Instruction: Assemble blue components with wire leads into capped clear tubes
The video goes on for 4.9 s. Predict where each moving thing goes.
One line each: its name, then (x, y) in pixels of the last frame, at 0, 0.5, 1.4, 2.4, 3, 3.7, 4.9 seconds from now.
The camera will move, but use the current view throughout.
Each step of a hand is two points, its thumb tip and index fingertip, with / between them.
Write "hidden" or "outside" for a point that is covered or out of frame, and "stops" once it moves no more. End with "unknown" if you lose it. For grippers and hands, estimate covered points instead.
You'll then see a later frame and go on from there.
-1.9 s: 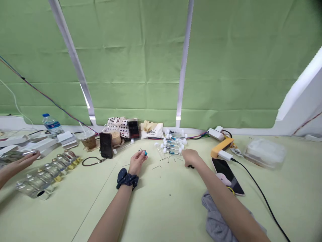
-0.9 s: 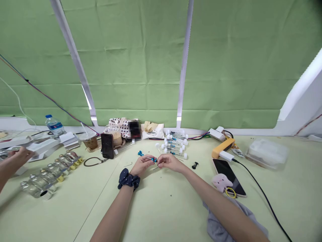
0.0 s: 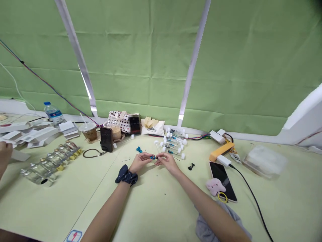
right hand: (158, 157)/(157, 157) (159, 154)/(159, 155) (158, 157)/(157, 164) (156, 160)/(158, 156) (158, 156)/(156, 160) (157, 158)/(158, 157) (156, 159)/(157, 155)

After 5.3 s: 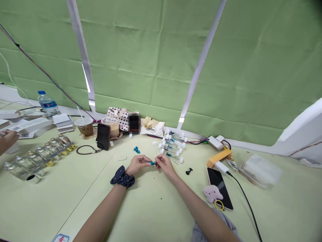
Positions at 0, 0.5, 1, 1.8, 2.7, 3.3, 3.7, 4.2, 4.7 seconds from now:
right hand: (156, 158)/(157, 160) (154, 162)/(155, 157) (156, 160)/(156, 157) (155, 161)/(155, 157) (155, 163)/(156, 157) (157, 159)/(157, 163) (155, 161)/(155, 166) (157, 159)/(156, 161) (155, 162)/(156, 157)

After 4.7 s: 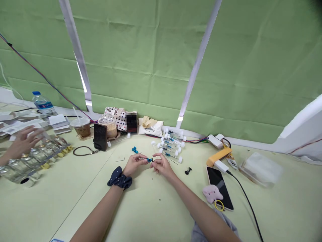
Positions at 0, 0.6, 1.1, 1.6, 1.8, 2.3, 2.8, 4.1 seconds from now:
blue component with wire lead: (150, 160) (151, 163) (150, 162) (151, 162) (151, 159) (158, 157) (165, 154) (157, 153)
thin metal pin: (141, 158) hidden hidden hidden (132, 158) stops
left hand: (147, 161)/(147, 159) (148, 163)/(148, 161) (148, 163)/(148, 161) (149, 162)/(149, 161) (150, 160)/(149, 160) (155, 163)/(158, 162) (153, 159)/(162, 154) (158, 155)/(160, 148)
right hand: (153, 162)/(154, 158) (155, 159)/(154, 166) (154, 161)/(153, 166) (154, 160)/(153, 164) (154, 162)/(153, 156) (156, 162)/(152, 157) (172, 150)/(168, 149) (165, 153)/(160, 151)

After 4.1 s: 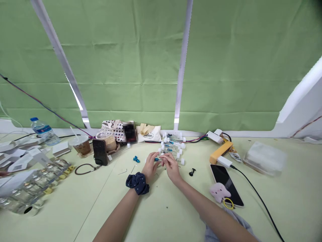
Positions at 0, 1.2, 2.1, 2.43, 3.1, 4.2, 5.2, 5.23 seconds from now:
blue component with wire lead: (157, 159) (144, 156) (144, 156) (148, 159) hidden hidden hidden hidden
clear tube with white end: (156, 159) (144, 156) (144, 157) (148, 159) (149, 160) (150, 162) stops
left hand: (158, 162)/(160, 153) (147, 155)/(142, 150) (147, 156)/(143, 150) (150, 158)/(146, 151) (151, 160)/(150, 151) (151, 160)/(152, 155) (154, 160)/(155, 152) (154, 160)/(155, 152)
right hand: (165, 158)/(159, 158) (164, 165)/(162, 165) (154, 176)/(154, 175) (157, 175)/(156, 178) (155, 151)/(151, 153) (176, 150)/(174, 149) (186, 143)/(188, 139) (184, 142)/(188, 137)

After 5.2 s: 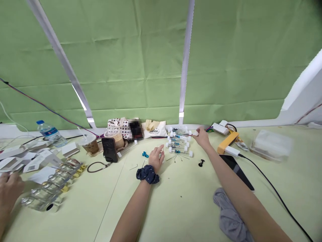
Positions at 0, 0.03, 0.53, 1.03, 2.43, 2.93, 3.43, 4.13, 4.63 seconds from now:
blue component with wire lead: hidden hidden (162, 155) (162, 154) (179, 137) stops
clear tube with white end: (160, 156) (161, 156) (161, 153) (162, 153) (179, 138) (181, 139) stops
white tube cap: (195, 133) (194, 132) (161, 145) (160, 147) (188, 141) (190, 139) stops
left hand: (164, 153)/(165, 146) (164, 153)/(165, 145) (165, 153)/(164, 149) (166, 154)/(165, 150) (151, 150)/(151, 146) (135, 151)/(132, 148) (134, 153)/(129, 147) (142, 150)/(140, 149) (160, 153)/(159, 150)
right hand: (193, 136)/(195, 132) (192, 134)/(195, 129) (163, 148)/(157, 144) (163, 149)/(157, 149) (183, 139)/(184, 137) (189, 141)/(191, 137) (191, 143)/(191, 137) (191, 144)/(189, 139) (184, 146)/(180, 143)

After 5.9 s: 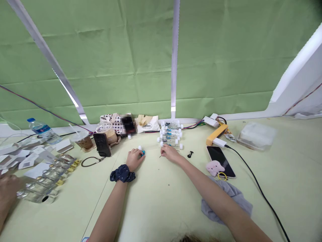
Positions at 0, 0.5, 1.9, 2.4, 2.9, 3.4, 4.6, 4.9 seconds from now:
blue component: (142, 153) hidden (151, 156) (152, 158) (153, 157) (143, 151) (117, 150) (115, 151)
thin wire lead: (162, 156) (161, 155) (155, 155) (154, 156) (153, 153) (143, 146) hidden hidden
left hand: (144, 156)/(144, 155) (138, 149)/(136, 150) (153, 160)/(153, 156) (155, 162)/(155, 158) (154, 160)/(156, 157) (145, 152)/(146, 148) (123, 150)/(123, 146) (122, 151)/(122, 146)
right hand: (163, 155)/(162, 155) (163, 154)/(163, 155) (157, 154)/(156, 156) (156, 155)/(155, 157) (160, 145)/(158, 142) (165, 162)/(164, 160) (160, 154)/(158, 153) (142, 159)/(137, 160)

